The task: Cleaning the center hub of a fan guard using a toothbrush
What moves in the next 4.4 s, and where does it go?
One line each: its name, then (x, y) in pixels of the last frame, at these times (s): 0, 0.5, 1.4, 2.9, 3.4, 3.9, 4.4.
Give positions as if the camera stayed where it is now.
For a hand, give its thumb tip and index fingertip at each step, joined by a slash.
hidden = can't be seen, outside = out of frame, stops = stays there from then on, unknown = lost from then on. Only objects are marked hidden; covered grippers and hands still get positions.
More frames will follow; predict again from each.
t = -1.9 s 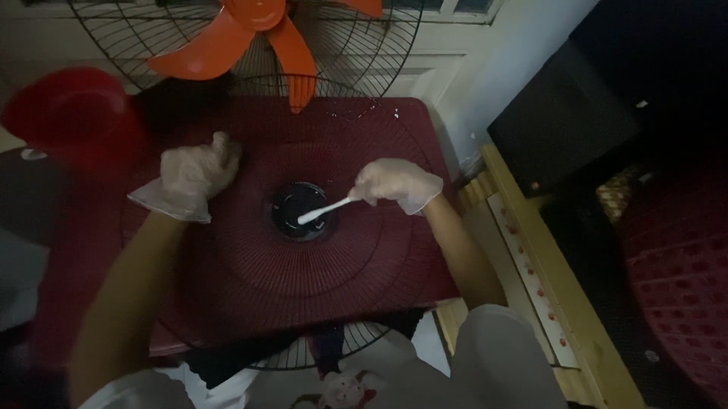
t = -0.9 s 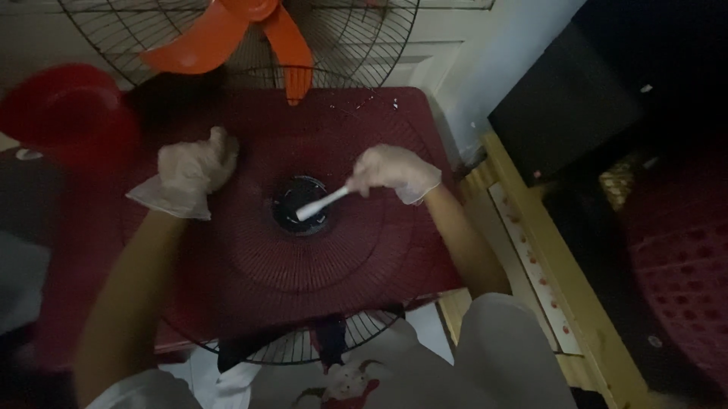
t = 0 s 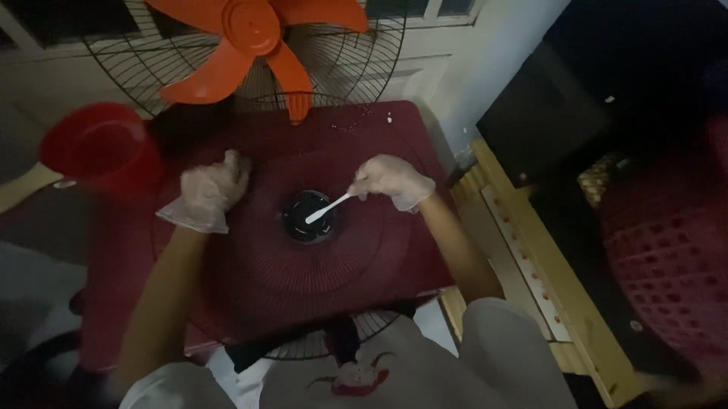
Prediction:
right hand: (348, 191)/(358, 197) (346, 192)/(357, 197) (342, 187)/(356, 193) (339, 182)/(366, 185) (335, 195)/(364, 189) (335, 187)/(365, 184) (336, 193)/(364, 191)

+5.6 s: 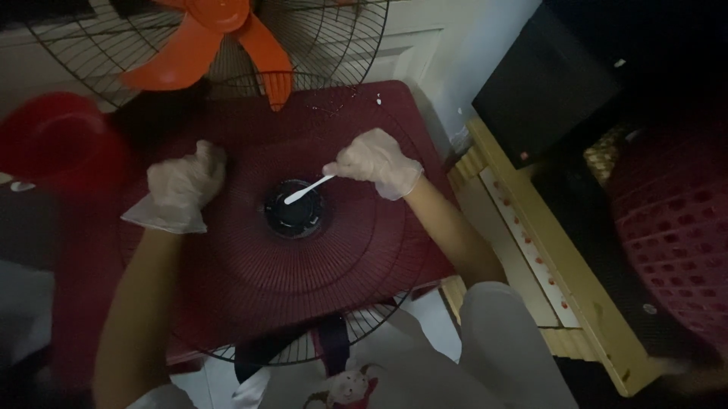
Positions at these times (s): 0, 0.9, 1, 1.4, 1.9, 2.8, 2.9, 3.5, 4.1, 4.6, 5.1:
left hand: (219, 172)/(208, 145) (224, 170)/(203, 145) (217, 165)/(200, 150) (217, 160)/(202, 158) (216, 172)/(200, 137) (214, 173)/(199, 147) (214, 171)/(199, 150) (216, 168)/(198, 147) stops
right hand: (327, 172)/(360, 170) (322, 183)/(353, 176) (323, 178)/(354, 175) (324, 176)/(352, 181) (323, 171)/(352, 174) (325, 175)/(353, 180) (326, 176)/(354, 180) (324, 180)/(350, 184) (320, 173)/(346, 173) (317, 175)/(344, 176) (320, 178)/(343, 181)

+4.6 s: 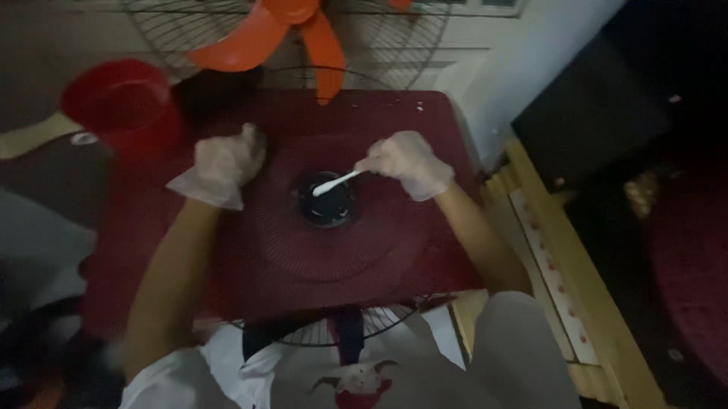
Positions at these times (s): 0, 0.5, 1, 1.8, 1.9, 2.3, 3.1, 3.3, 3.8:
white toothbrush: (346, 177) (348, 185) (349, 184) (349, 188) (347, 191) (350, 180) (353, 164) (355, 175) (357, 158)
right hand: (355, 169)/(382, 174) (359, 172)/(381, 179) (360, 170)/(376, 180) (361, 172)/(376, 182) (359, 175)/(376, 183) (359, 169)/(380, 179) (364, 151)/(383, 162) (368, 159)/(385, 171) (366, 148)/(382, 163)

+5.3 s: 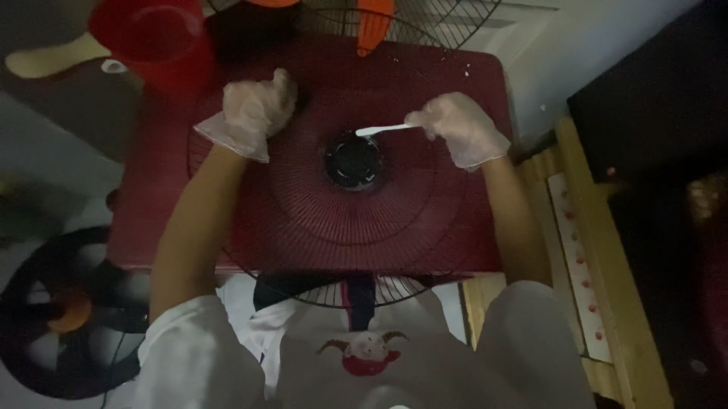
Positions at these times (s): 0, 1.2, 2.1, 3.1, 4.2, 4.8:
white toothbrush: (394, 127) (392, 122) (377, 130) (353, 143) (353, 152) (347, 166)
right hand: (407, 121)/(433, 137) (403, 115)/(420, 136) (386, 127)/(411, 143) (370, 128)/(393, 146) (370, 144)/(387, 146) (361, 154)/(384, 156)

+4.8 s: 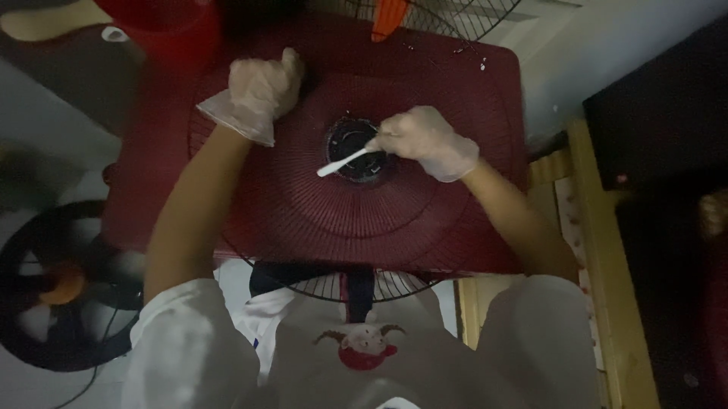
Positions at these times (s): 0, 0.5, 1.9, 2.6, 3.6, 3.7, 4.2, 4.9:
white toothbrush: (354, 156) (393, 166) (403, 157) (403, 150) (398, 134) (396, 134) (387, 143) (393, 147)
right hand: (370, 144)/(393, 148) (407, 154)/(430, 160) (420, 148)/(445, 156) (420, 142)/(444, 152) (414, 127)/(435, 140) (410, 132)/(432, 143) (400, 135)/(422, 149) (405, 137)/(423, 150)

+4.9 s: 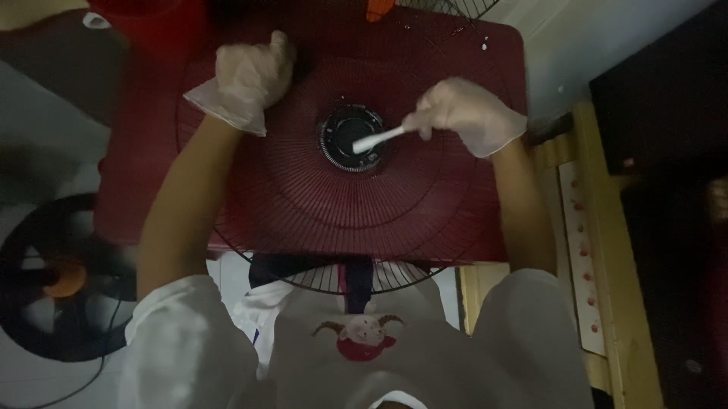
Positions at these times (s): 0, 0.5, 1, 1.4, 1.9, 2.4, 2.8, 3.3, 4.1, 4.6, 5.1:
white toothbrush: (390, 134) (394, 126) (393, 136) (389, 123) (387, 126) (383, 119) (377, 138) (388, 123) (393, 122) (397, 104) (393, 125)
left hand: (287, 56)/(278, 36) (292, 57)/(276, 37) (289, 55)/(278, 36) (292, 54)/(275, 45) (284, 59)/(276, 38) (289, 53)/(273, 50) (291, 56)/(276, 34) (287, 57)/(275, 41) stops
right hand: (402, 123)/(421, 136) (409, 119)/(424, 134) (406, 126)/(424, 139) (404, 115)/(422, 131) (402, 120)/(418, 131) (400, 115)/(419, 127) (392, 129)/(416, 143) (406, 124)/(405, 127) (410, 119)/(404, 105) (416, 98)/(415, 97) (416, 113)/(410, 113)

